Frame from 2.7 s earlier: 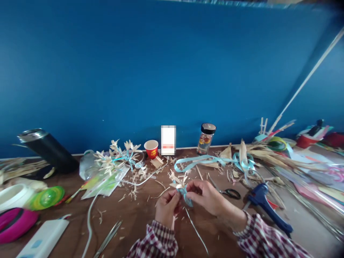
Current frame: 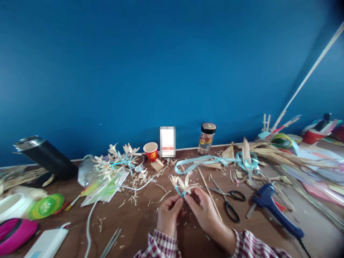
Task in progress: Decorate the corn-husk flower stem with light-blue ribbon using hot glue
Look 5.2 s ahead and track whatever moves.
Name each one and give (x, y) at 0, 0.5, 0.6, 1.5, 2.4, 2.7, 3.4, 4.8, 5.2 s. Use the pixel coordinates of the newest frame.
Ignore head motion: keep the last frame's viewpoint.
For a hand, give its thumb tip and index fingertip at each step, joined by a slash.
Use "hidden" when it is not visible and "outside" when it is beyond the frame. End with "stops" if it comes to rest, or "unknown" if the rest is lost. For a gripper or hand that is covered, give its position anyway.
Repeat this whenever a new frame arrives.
corn-husk flower on long wire stem with light-blue ribbon: (178, 191) (178, 191) (179, 191) (180, 192) (180, 192) (180, 192) (182, 193) (185, 195) (184, 196)
left hand: (184, 197)/(182, 197) (184, 197)/(181, 198) (184, 197)/(181, 198) (184, 198)/(181, 197) (184, 198)/(182, 198) (184, 198)/(182, 198) (187, 200)/(186, 200) (188, 202)/(188, 201) (187, 203)/(187, 201)
right hand: (186, 195)/(186, 197) (186, 195)/(187, 196) (186, 194)/(187, 196) (187, 195)/(188, 195) (187, 194)/(188, 195) (187, 194)/(188, 195) (188, 194)/(189, 195) (190, 199)/(192, 204) (191, 200)/(191, 204)

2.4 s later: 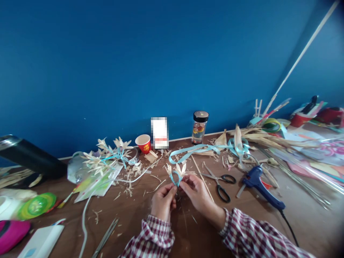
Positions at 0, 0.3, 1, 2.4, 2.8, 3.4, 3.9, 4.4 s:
left hand: (177, 186)/(176, 186) (177, 186)/(176, 186) (180, 187)/(180, 187) (181, 189)/(182, 188) (181, 190)/(181, 188) (179, 188)/(179, 184) (181, 188)/(180, 187) (185, 190)/(181, 189)
right hand: (180, 182)/(181, 183) (180, 182)/(181, 183) (181, 182)/(182, 183) (183, 186)/(185, 190) (184, 187)/(185, 190) (182, 185)/(183, 189) (182, 185)/(184, 191) (185, 191)/(186, 192)

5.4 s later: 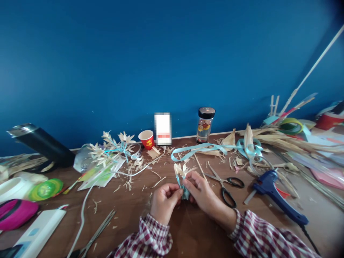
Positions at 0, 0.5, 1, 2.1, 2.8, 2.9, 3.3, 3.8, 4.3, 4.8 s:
corn-husk flower on long wire stem with light-blue ribbon: (180, 182) (179, 182) (178, 183) (179, 183) (186, 182) (187, 182) (188, 182) (190, 183) (192, 179) (189, 182)
corn-husk flower with short blue-wrapped stem: (184, 173) (183, 174) (182, 176) (182, 175) (189, 172) (189, 172) (190, 170) (192, 169) (193, 165) (190, 169)
left hand: (184, 189)/(181, 189) (183, 189)/(181, 188) (182, 189)/(181, 189) (182, 189)/(182, 188) (188, 187)/(183, 180) (189, 187)/(183, 180) (187, 187)/(180, 181) (181, 196)/(177, 193) (148, 186)/(147, 183) (180, 181)/(180, 183)
right hand: (183, 181)/(185, 183) (182, 182)/(185, 185) (183, 183)/(183, 186) (184, 187)/(186, 193) (185, 180)/(192, 190) (185, 179)/(192, 189) (186, 178)/(192, 188) (187, 177)/(194, 186) (190, 173)/(197, 183) (187, 178)/(191, 187)

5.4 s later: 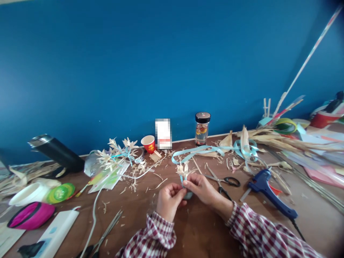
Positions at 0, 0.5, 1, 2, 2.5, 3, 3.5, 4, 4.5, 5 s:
corn-husk flower on long wire stem with light-blue ribbon: (182, 182) (181, 183) (179, 181) (177, 182) (176, 182) (172, 181) stops
corn-husk flower with short blue-wrapped stem: (185, 173) (184, 173) (183, 173) (184, 176) (182, 174) (176, 173) (176, 172) (171, 170) (170, 171) (174, 172)
left hand: (188, 188)/(183, 191) (184, 187)/(182, 186) (184, 187)/(183, 191) (182, 190)/(181, 192) (182, 189)/(182, 194) (176, 185)/(177, 188) (174, 185)/(175, 185) (171, 182)/(172, 183) (172, 182)/(172, 183) (175, 184)/(175, 186)
right hand: (183, 182)/(188, 190) (183, 182)/(185, 190) (181, 183)/(182, 187) (181, 186)/(181, 185) (181, 182)/(181, 187) (179, 183)/(178, 185) (193, 182)/(188, 179) (181, 190)/(186, 198) (183, 186)/(187, 189) (184, 190)/(191, 190)

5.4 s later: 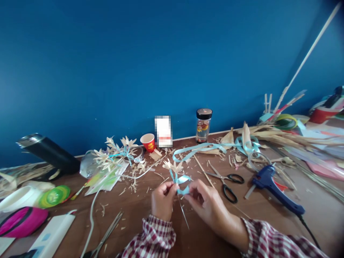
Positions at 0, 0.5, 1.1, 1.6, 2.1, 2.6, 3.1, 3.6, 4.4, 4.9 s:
corn-husk flower on long wire stem with light-blue ribbon: (175, 181) (176, 182) (178, 181) (176, 181) (175, 181) (176, 181) (174, 179) (177, 180) (167, 174) (172, 176)
corn-husk flower with short blue-wrapped stem: (177, 171) (180, 171) (180, 171) (178, 170) (177, 171) (177, 171) (175, 169) (181, 171) (195, 163) (193, 163)
left hand: (179, 183)/(178, 185) (181, 186)/(181, 187) (182, 186)/(181, 186) (179, 183)/(179, 185) (179, 183)/(178, 185) (180, 183)/(180, 184) (179, 183)/(179, 183) (182, 186)/(182, 187) (172, 180)/(171, 182) (176, 182)/(176, 186)
right hand: (188, 196)/(190, 196) (182, 218)/(178, 222) (191, 177)/(190, 168) (210, 152)/(210, 158) (258, 125)/(256, 120) (189, 177)/(187, 179) (183, 186)/(183, 185) (182, 181)/(183, 181) (196, 167)/(198, 171) (197, 166)/(196, 164)

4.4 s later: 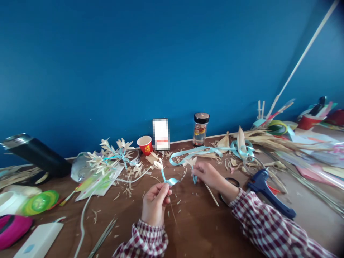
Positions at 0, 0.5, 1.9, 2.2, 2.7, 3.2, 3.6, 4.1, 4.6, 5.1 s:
corn-husk flower on long wire stem with light-blue ribbon: (164, 178) (169, 180) (181, 186) (181, 186) (177, 184) (183, 185) (182, 186) (179, 187) (179, 189) (175, 190)
left hand: (169, 184)/(168, 187) (173, 186)/(173, 190) (184, 195)/(183, 196) (183, 193)/(182, 197) (179, 192)/(179, 196) (178, 199)/(182, 203) (183, 194)/(181, 191) (181, 195)/(180, 195) (181, 196)/(179, 193) (180, 195)/(175, 190)
right hand: (194, 171)/(195, 175) (194, 170)/(193, 168) (182, 190)/(185, 195) (183, 189)/(184, 194) (182, 189)/(181, 194) (180, 189)/(187, 199) (182, 188)/(190, 197) (182, 195)/(182, 200) (183, 196)/(183, 200) (184, 199)/(182, 202)

